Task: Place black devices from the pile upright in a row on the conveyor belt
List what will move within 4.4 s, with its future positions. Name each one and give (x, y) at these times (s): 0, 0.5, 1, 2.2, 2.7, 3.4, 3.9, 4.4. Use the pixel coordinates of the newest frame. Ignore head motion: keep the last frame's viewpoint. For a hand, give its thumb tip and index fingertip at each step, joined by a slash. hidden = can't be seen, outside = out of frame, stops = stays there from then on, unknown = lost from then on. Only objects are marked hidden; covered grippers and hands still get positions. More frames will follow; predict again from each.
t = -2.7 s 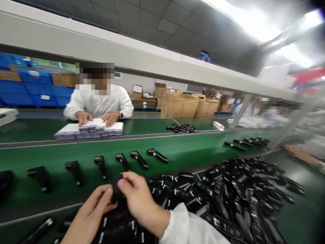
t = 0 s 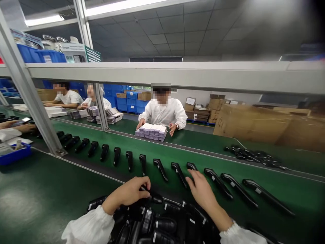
black plastic device part: (152, 195) (170, 190) (204, 183) hidden hidden hidden hidden hidden
black plastic device part: hidden hidden hidden (195, 182) (208, 187) hidden hidden hidden
black plastic device part: hidden hidden hidden hidden (177, 208) (214, 193) (214, 190) hidden
left hand: (150, 192)/(149, 190) (174, 189)/(173, 184) (163, 197)/(170, 189) (185, 209)/(185, 196) (171, 203)/(173, 206) (215, 188)/(209, 193) (218, 214)/(214, 205) (211, 222)/(210, 218)
right hand: (187, 178)/(186, 171) (172, 194)/(173, 185) (199, 181)/(198, 174) (196, 184)/(193, 180) (210, 190)/(205, 181) (213, 199)/(207, 181) (217, 193)/(215, 191) (217, 193)/(212, 182)

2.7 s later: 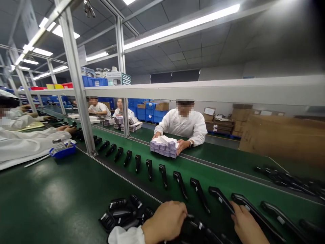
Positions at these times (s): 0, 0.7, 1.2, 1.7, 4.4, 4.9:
black plastic device part: (191, 221) (234, 212) (236, 212) hidden hidden hidden
left hand: (185, 215)/(187, 218) (235, 206)/(228, 212) (241, 241)/(236, 229) outside unknown
right hand: (233, 213)/(225, 200) (233, 219)/(226, 198) (240, 216)/(237, 213) (242, 218)/(236, 204) (295, 237)/(288, 227) (288, 236)/(287, 232)

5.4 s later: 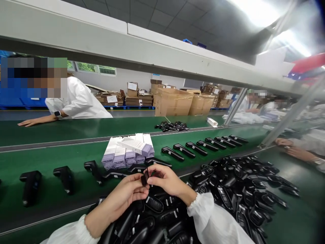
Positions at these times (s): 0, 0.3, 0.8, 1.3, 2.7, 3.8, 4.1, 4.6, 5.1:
black plastic device part: (145, 178) (155, 169) (159, 165) hidden hidden hidden hidden hidden hidden
black plastic device part: hidden hidden hidden hidden hidden (135, 200) (135, 194) (134, 177) (149, 161)
left hand: (150, 178)/(149, 180) (142, 188)/(147, 182) (143, 186)/(146, 189) (155, 173)/(157, 175) (160, 202)/(161, 195) (132, 198)/(139, 193) (130, 187)/(132, 193) (131, 179)/(133, 180) (130, 202)/(138, 202)
right hand: (149, 180)/(146, 171) (162, 170)/(156, 165) (165, 168)/(159, 163) (160, 170)/(157, 162) (152, 167)/(149, 164) (150, 167)/(146, 164) (152, 163)/(152, 160) (140, 176)/(135, 174) (149, 161)/(150, 160)

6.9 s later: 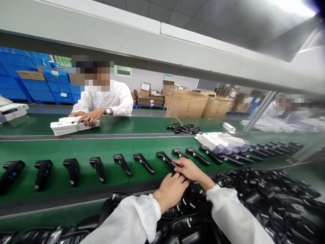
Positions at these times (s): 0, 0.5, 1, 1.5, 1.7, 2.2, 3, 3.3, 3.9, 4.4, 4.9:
black plastic device part: hidden hidden (173, 165) (172, 163) (172, 158) hidden hidden hidden hidden hidden hidden
black plastic device part: hidden hidden hidden hidden (162, 180) (169, 165) hidden hidden hidden hidden hidden
black plastic device part: hidden hidden hidden hidden hidden hidden (152, 170) (161, 164) hidden hidden hidden
black plastic device part: hidden hidden hidden hidden hidden hidden hidden hidden (146, 172) (157, 161) hidden
left hand: (182, 191)/(191, 183) (180, 196)/(184, 191) (171, 169)/(169, 166) (164, 198)/(166, 196) (160, 183)/(163, 181) (162, 189)/(160, 184) (153, 176)/(151, 173) (139, 203)/(140, 196) (142, 182)/(141, 177) (127, 186)/(126, 195) (134, 184)/(135, 179)
right hand: (176, 167)/(172, 160) (179, 162)/(179, 159) (176, 166)/(176, 163) (173, 165)/(172, 158) (172, 161)/(173, 157) (167, 168)/(165, 164) (157, 171)/(154, 165) (165, 168)/(160, 162) (150, 174)/(147, 169) (159, 165)/(157, 157) (143, 186)/(135, 176)

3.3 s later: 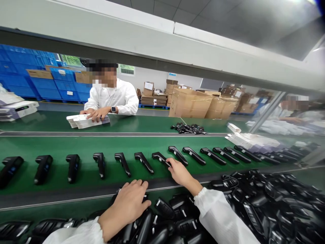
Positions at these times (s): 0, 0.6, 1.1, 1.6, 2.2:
black plastic device part: hidden (153, 170) (162, 160) hidden hidden
black plastic device part: hidden hidden hidden (146, 179) (162, 163)
left hand: (146, 201)/(147, 193) (149, 179)/(148, 175) (135, 183)/(134, 191) (142, 181)/(142, 177) (127, 195)/(134, 197)
right hand: (170, 167)/(166, 161) (156, 173)/(154, 167) (164, 164)/(162, 156) (150, 184)/(142, 174) (163, 167)/(163, 163)

